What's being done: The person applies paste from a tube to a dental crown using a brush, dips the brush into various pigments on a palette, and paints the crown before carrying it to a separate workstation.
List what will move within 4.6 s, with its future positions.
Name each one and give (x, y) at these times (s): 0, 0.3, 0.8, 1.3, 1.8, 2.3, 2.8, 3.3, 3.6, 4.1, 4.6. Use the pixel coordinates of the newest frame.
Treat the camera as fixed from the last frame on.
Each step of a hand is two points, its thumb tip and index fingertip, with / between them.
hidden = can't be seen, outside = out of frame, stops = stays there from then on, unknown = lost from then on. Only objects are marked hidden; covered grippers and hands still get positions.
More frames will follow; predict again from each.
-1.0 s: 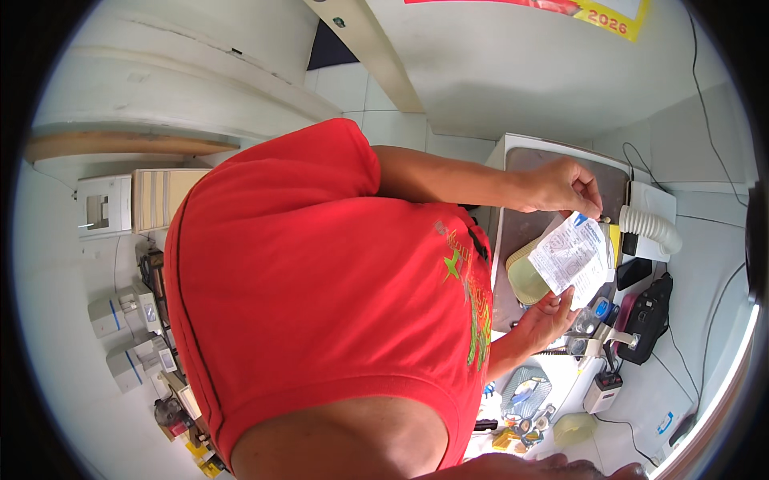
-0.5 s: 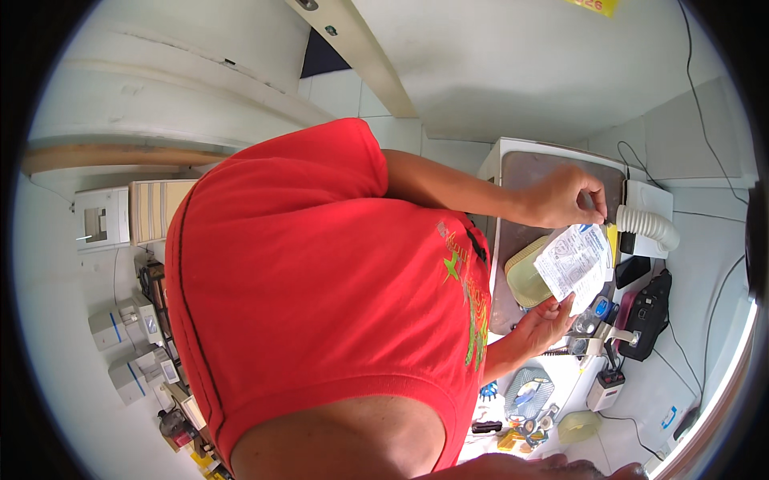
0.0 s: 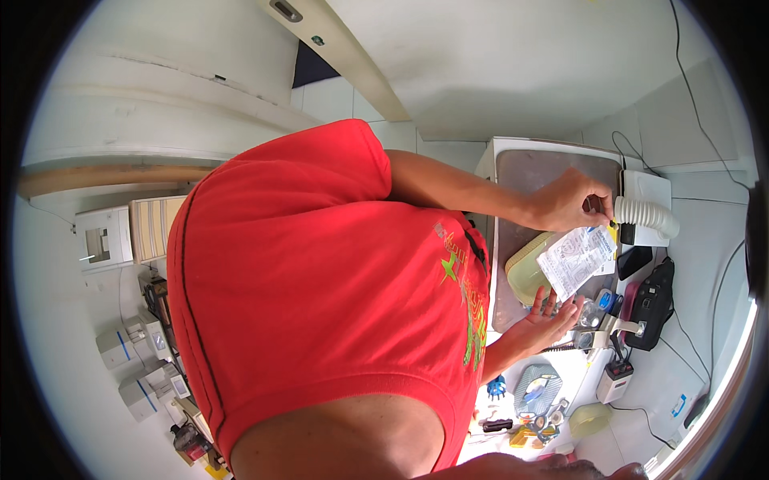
white printed paper slip: (576, 259) (577, 262) (557, 268) (537, 264) (537, 264) (537, 264) (537, 264) hidden hidden hidden hidden
dental crown on a small holder: (613, 223) (614, 230) (607, 227) (565, 210) (549, 222) (535, 224) (491, 168) (406, 119) (342, 101) (275, 104) (261, 38)
left hand: (605, 222)/(605, 216) (607, 229)/(608, 223) (599, 225)/(600, 220) (558, 208)/(558, 204) (539, 219)/(538, 215) (525, 222)/(526, 218) (479, 168)/(480, 164) (397, 121)/(399, 119) (336, 104)/(337, 104) (273, 108)/(275, 109) (260, 42)/(261, 43)
right hand: (577, 306)/(580, 296) (567, 290)/(577, 285) (549, 294)/(561, 295) (549, 311)/(573, 333) (547, 304)/(565, 323) (556, 334)/(569, 354) (547, 277)/(569, 294) (550, 270)/(591, 293) (437, 114)/(451, 99) (347, 101)/(353, 101) (384, 78)/(391, 81)

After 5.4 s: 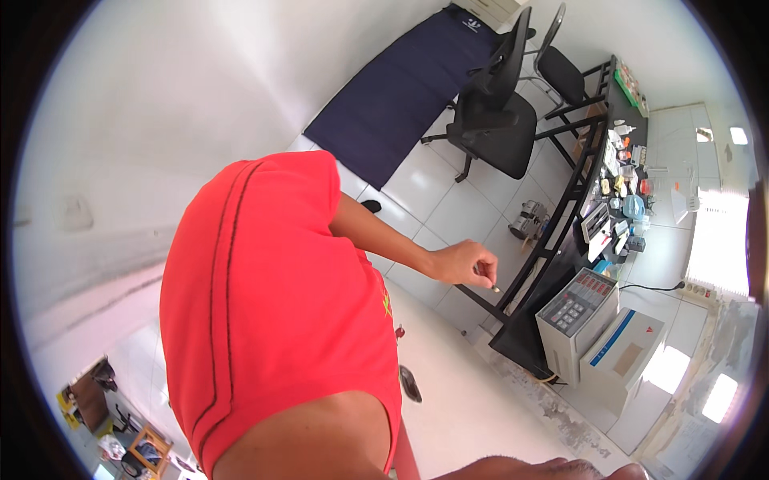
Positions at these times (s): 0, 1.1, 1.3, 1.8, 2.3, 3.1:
dental crown on a small holder: (496, 289) (535, 232) (571, 221) (594, 206) (609, 202) (593, 191)
left hand: (488, 283)/(487, 280) (532, 226)/(529, 225) (567, 215)/(565, 214) (593, 201)/(590, 200) (608, 198)/(604, 198) (593, 186)/(592, 187)
right hand: (423, 302)/(422, 303) (437, 290)/(433, 291) (470, 292)/(467, 292) unknown

